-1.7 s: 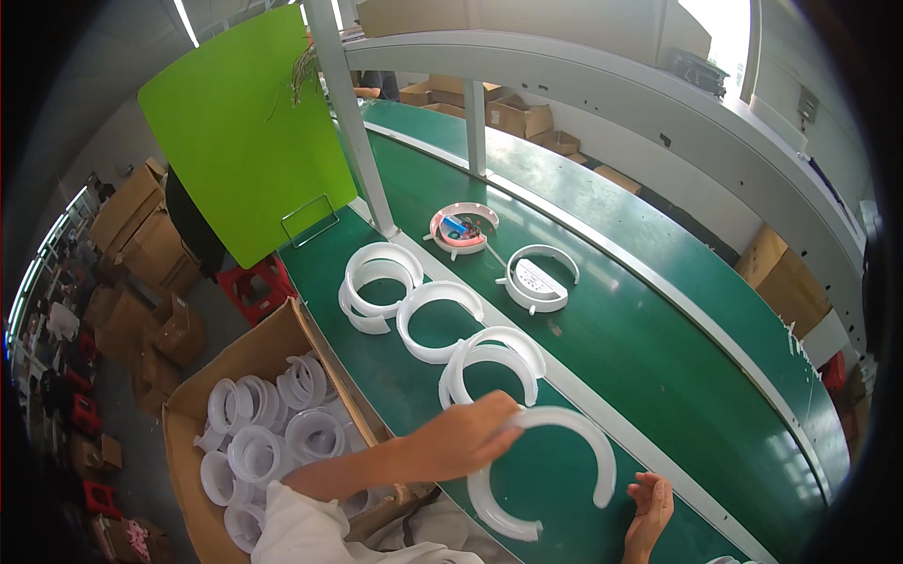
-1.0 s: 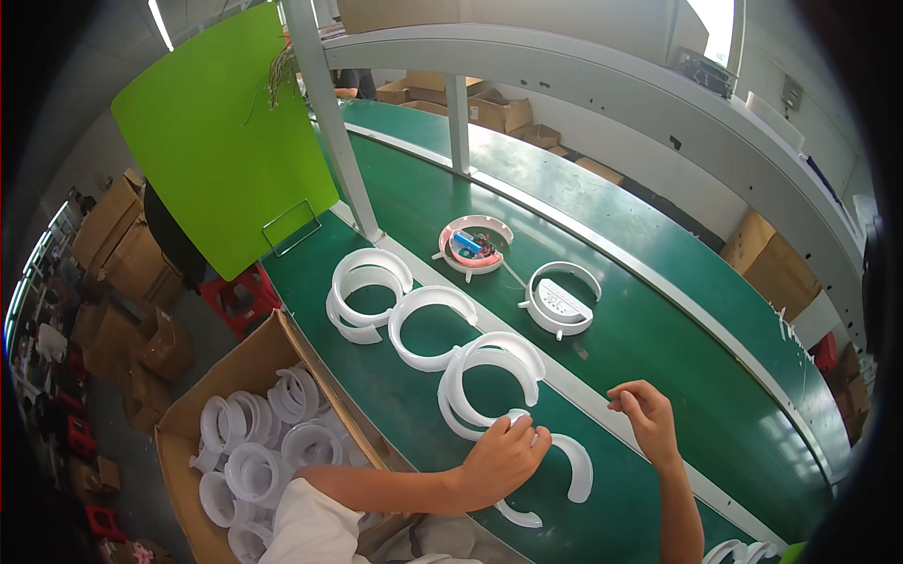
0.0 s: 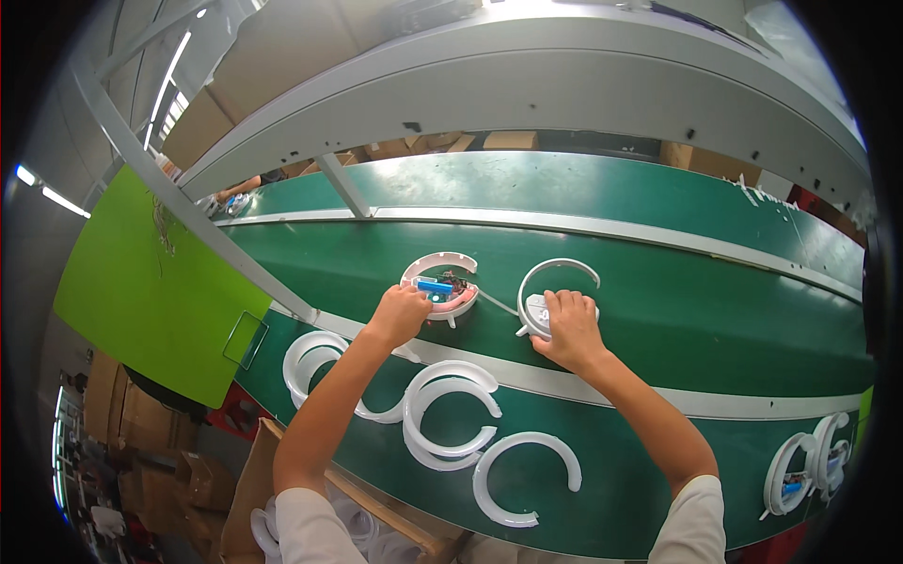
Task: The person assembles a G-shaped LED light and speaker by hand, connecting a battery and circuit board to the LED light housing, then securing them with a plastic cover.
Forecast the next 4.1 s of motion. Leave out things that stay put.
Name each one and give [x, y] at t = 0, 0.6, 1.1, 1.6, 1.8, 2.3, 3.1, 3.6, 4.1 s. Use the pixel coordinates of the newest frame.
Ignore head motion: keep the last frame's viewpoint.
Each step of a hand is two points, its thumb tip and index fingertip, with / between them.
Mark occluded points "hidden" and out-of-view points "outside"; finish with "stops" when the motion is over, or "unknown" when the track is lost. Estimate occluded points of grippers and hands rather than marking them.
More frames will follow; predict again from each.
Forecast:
G-shaped LED housing with blue battery: [439, 286] [659, 456] [631, 495] [648, 489] [654, 488] [653, 490] [651, 489] [649, 487] [643, 488]
white G-shaped housing with clock display: [557, 300] [750, 447] [726, 464] stops
left hand: [419, 318]/[421, 318] [587, 520]/[606, 503] [590, 557]/[608, 543] [597, 524]/[620, 512] [606, 513]/[628, 498] [606, 510]/[627, 491] [629, 521]/[651, 507] [635, 516]/[649, 507] [641, 506]/[654, 491]
right hand: [538, 339]/[551, 297] [717, 497]/[740, 448] [714, 519]/[728, 474] [642, 535]/[655, 521] [640, 530]/[653, 519] [639, 533]/[651, 523] [643, 521]/[661, 503] stops

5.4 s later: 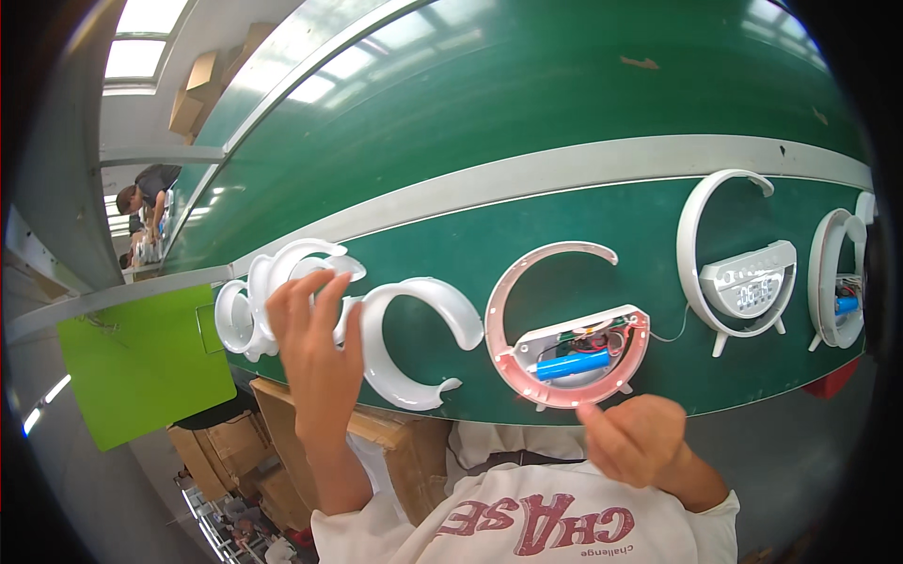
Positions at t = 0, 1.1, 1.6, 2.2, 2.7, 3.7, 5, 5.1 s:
white C-shaped plastic cover: [418, 343] [551, 346] [550, 341] [554, 339] [555, 336] [565, 329] [556, 366] [557, 366]
G-shaped LED housing with blue battery: [567, 331] [567, 331] [567, 331] [567, 331] [567, 331] [567, 332] [558, 370] [559, 371]
left hand: [353, 311]/[346, 285] [489, 344]/[479, 325] [488, 328]/[479, 310] [492, 325]/[483, 308] [493, 319]/[481, 297] [498, 291]/[497, 256] [542, 337]/[558, 269] [539, 333]/[560, 270]
right hand: [592, 422]/[586, 404] [570, 439]/[562, 422] [559, 438]/[549, 416] [558, 436]/[553, 412] [561, 433]/[548, 407] [601, 402]/[641, 363] [598, 421]/[622, 343] [598, 421]/[622, 343]

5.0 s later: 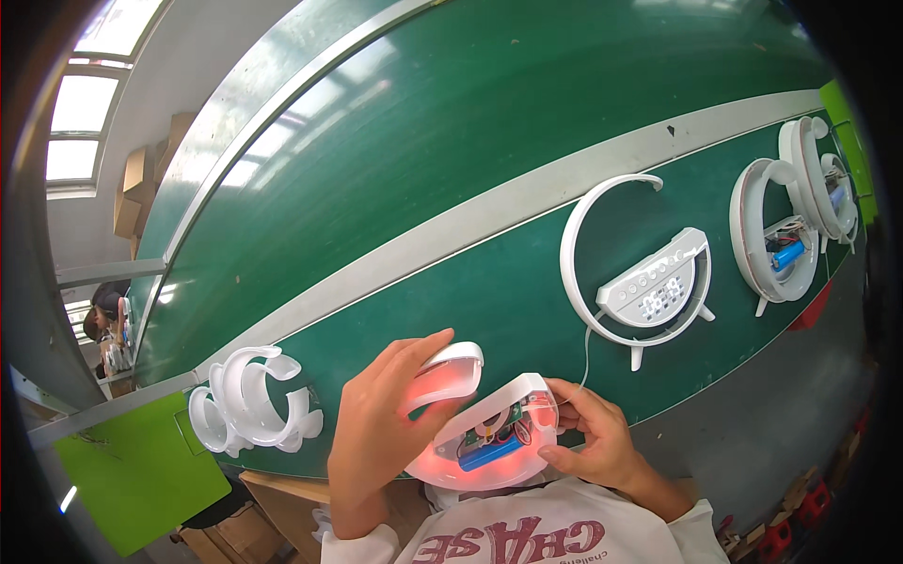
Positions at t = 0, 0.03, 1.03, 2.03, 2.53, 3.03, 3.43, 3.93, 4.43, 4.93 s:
white C-shaped plastic cover: [468, 422] [469, 422] [473, 417] [478, 419] [485, 405] [486, 398] [483, 393] [482, 396] [475, 415] [478, 417]
G-shaped LED housing with blue battery: [473, 424] [473, 425] [479, 418] [483, 420] [488, 407] [489, 400] [487, 395] [485, 398] [479, 417] [481, 418]
left hand: [453, 397]/[448, 337] [450, 394]/[450, 338] [436, 484]/[417, 389] [431, 468]/[406, 408] [457, 490]/[419, 384] [470, 478]/[419, 385] [458, 460]/[434, 388] [456, 466]/[423, 379] [375, 393]/[410, 343] [395, 396]/[423, 360]
right hand: [534, 456]/[541, 379] [535, 456]/[542, 380] [547, 452]/[552, 374] [550, 450]/[543, 372] [569, 425]/[551, 368] [578, 417]/[550, 362] [561, 408]/[546, 365] [555, 413]/[547, 364] [532, 447]/[537, 380] [538, 446]/[539, 376]

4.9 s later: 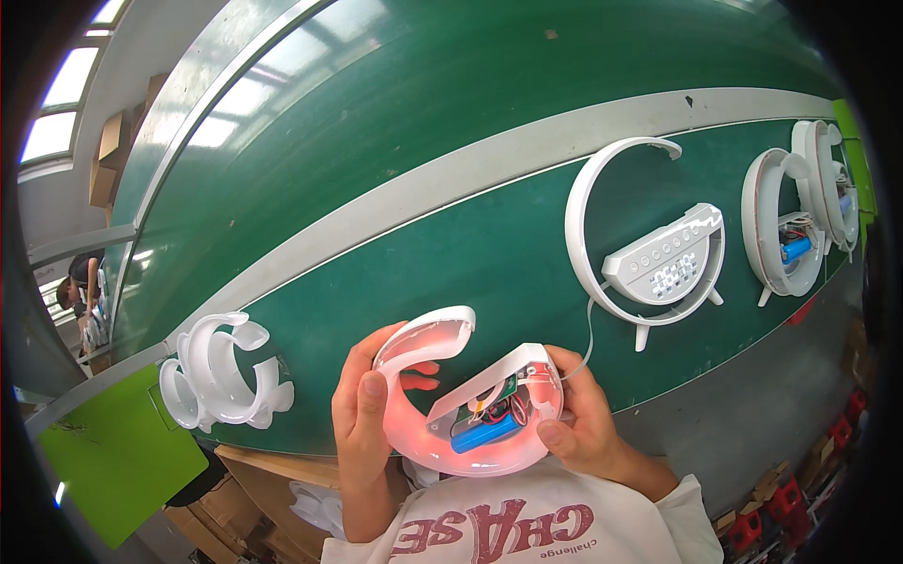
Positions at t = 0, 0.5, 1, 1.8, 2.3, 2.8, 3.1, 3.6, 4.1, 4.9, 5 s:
white C-shaped plastic cover: [464, 395] [467, 397] [468, 394] [470, 389] [470, 389] [469, 401] [468, 406] [467, 417] [474, 377] [443, 395] [433, 400]
G-shaped LED housing with blue battery: [468, 398] [471, 399] [472, 396] [474, 392] [474, 392] [475, 403] [474, 407] [473, 419] [479, 379] [449, 400] [441, 403]
left hand: [371, 372]/[402, 329] [367, 378]/[401, 334] [374, 366]/[405, 332] [376, 355]/[406, 323] [375, 360]/[401, 325] [376, 388]/[395, 326] [436, 408]/[396, 326] [442, 376]/[447, 336] [426, 421]/[359, 312] [427, 415]/[421, 356] [428, 407]/[421, 347]
right hand: [531, 430]/[530, 348] [534, 422]/[532, 344] [531, 413]/[533, 344] [531, 412]/[534, 341] [526, 419]/[534, 343] [529, 435]/[537, 353] [533, 438]/[540, 359] [536, 437]/[537, 364] [561, 398]/[548, 333] [648, 327]/[644, 250] [654, 318]/[647, 258]

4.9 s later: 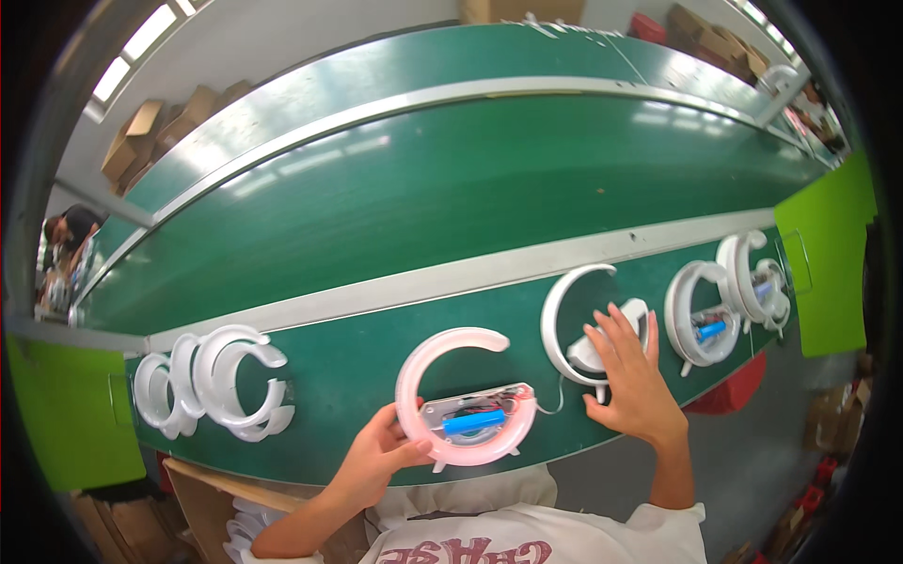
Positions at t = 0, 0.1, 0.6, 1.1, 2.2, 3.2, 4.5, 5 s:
white C-shaped plastic cover: [464, 396] [467, 393] [334, 174] [629, 129] stops
G-shaped LED housing with blue battery: [467, 402] [470, 397] [335, 178] [630, 129] stops
white G-shaped housing with clock display: [597, 329] [598, 326] [500, 130] [459, 119] stops
white C-shaped plastic cover: [241, 375] [241, 375] [241, 375] [241, 375] [431, 369] [413, 363] [399, 361] [401, 361]
left hand: [426, 441]/[419, 404] [429, 432]/[421, 396] [337, 191]/[347, 193] [209, 347]/[198, 343] [385, 354]/[381, 357] [361, 390]/[357, 380] [347, 385]/[347, 378] [347, 385]/[347, 378]
right hand: [595, 393]/[592, 334] [599, 384]/[594, 339] [504, 180]/[498, 147] [509, 289]/[491, 259] [469, 335]/[465, 317] [454, 328]/[472, 329] unknown

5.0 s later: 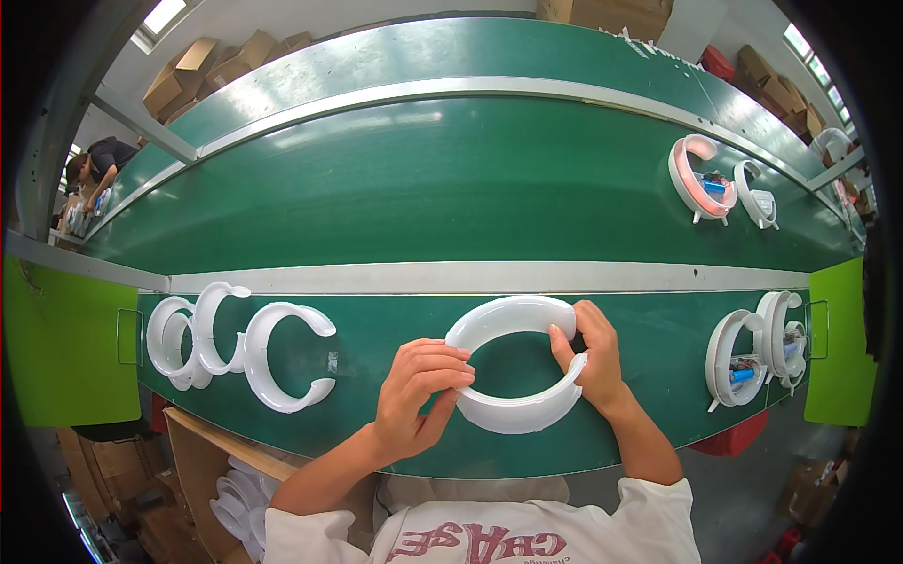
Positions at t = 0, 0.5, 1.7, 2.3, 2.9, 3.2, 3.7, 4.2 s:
white C-shaped plastic cover: [516, 364] [506, 361] [505, 358] [506, 358] [519, 352] [436, 361] [272, 344] [266, 343]
left hand: [454, 384]/[466, 380] [445, 381]/[457, 377] [468, 399]/[468, 400] unknown

